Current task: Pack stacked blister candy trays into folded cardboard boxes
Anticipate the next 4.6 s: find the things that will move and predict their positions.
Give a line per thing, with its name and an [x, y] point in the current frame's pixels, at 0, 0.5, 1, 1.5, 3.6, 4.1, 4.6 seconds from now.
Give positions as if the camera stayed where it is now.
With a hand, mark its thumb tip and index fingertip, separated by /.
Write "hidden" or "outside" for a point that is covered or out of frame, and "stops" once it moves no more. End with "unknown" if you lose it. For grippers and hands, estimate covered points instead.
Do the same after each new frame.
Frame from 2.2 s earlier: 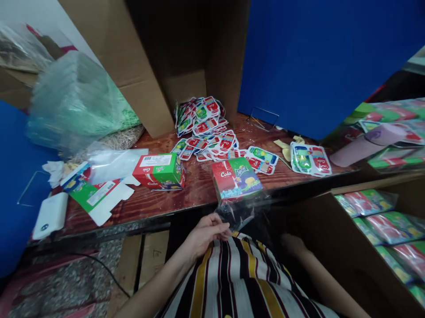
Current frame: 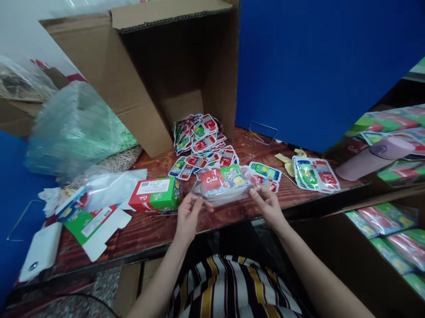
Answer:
red and green candy box in clear bag: [224, 184] [223, 181] [227, 182] [230, 183] outside outside hidden
left hand: [203, 199]/[201, 204] [204, 188]/[206, 188] [212, 191]/[205, 192] [218, 195]/[210, 186] unknown
right hand: [252, 191]/[253, 196] [248, 180]/[248, 185] [252, 179]/[248, 181] [236, 192]/[245, 178] outside unknown

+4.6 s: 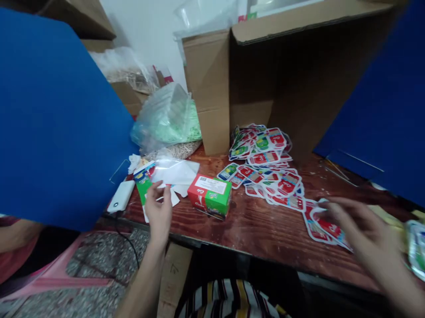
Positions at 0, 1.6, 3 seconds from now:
clear plastic wrapping bag: hidden [187, 158] [217, 172]
left hand: [170, 186]/[163, 181] [181, 158]/[183, 158] [226, 164]/[228, 152]
right hand: [319, 204]/[314, 198] [295, 206]/[297, 192] [236, 162]/[226, 162]

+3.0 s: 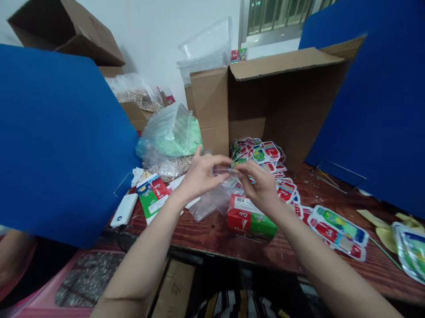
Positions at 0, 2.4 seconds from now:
clear plastic wrapping bag: [224, 181] [249, 192]
right hand: [241, 173]/[232, 173] [269, 201]/[274, 203]

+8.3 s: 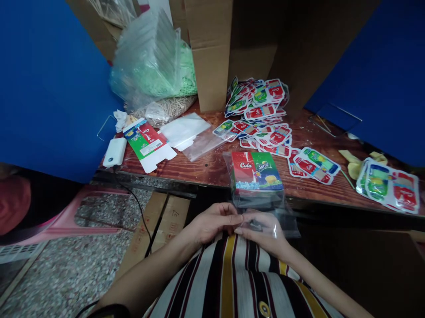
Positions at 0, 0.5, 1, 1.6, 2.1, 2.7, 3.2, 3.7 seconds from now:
red and green candy box with barcode label: [256, 172] [256, 172] [256, 172] [256, 172] [258, 172] [260, 155] [252, 142] [250, 139]
clear plastic wrapping bag: [260, 192] [261, 190] [260, 190] [259, 188] [253, 181] [256, 161] [250, 147] [249, 143]
left hand: [244, 218]/[235, 219] [249, 217]/[238, 220] [249, 221]/[234, 218] [242, 215]/[234, 217] [237, 209]/[231, 210] [235, 173]/[228, 177] [228, 152]/[221, 155] [230, 143]/[224, 147]
right hand: [236, 230]/[238, 225] [254, 231]/[260, 239] [291, 252]/[294, 249] [314, 210]/[281, 211] [276, 209]/[275, 211] [289, 177]/[287, 180] [277, 153]/[276, 158] [272, 143]/[269, 148]

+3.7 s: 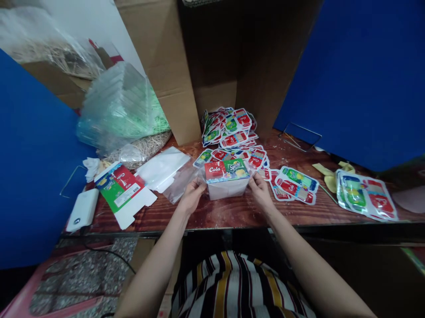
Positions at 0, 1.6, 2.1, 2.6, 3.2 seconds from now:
red and green candy box with barcode label: [227, 177] [259, 216] [291, 229] outside outside
clear plastic wrapping bag: [227, 179] [254, 217] [279, 228] outside outside
left hand: [207, 184]/[204, 187] [228, 230]/[232, 226] [254, 244]/[259, 232] [255, 235]/[267, 226] [247, 236]/[264, 238]
right hand: [248, 177]/[248, 179] [283, 180]/[263, 184] [320, 226]/[301, 206] outside outside

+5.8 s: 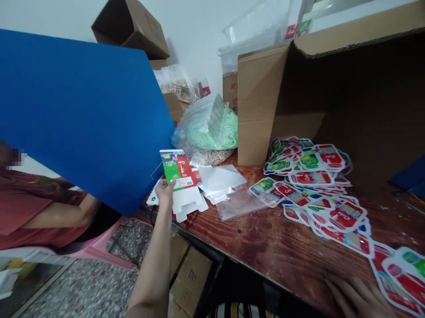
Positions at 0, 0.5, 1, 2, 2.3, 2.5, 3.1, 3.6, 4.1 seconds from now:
foldable printed carton blank: [182, 181] [214, 187] [356, 296] [377, 314] outside outside outside [339, 302] outside
left hand: [175, 179]/[171, 180] [187, 192]/[176, 188] [248, 261]/[233, 241] outside/[312, 283] outside/[317, 299] outside/[334, 304] outside/[285, 276] [318, 294]/[286, 274] outside

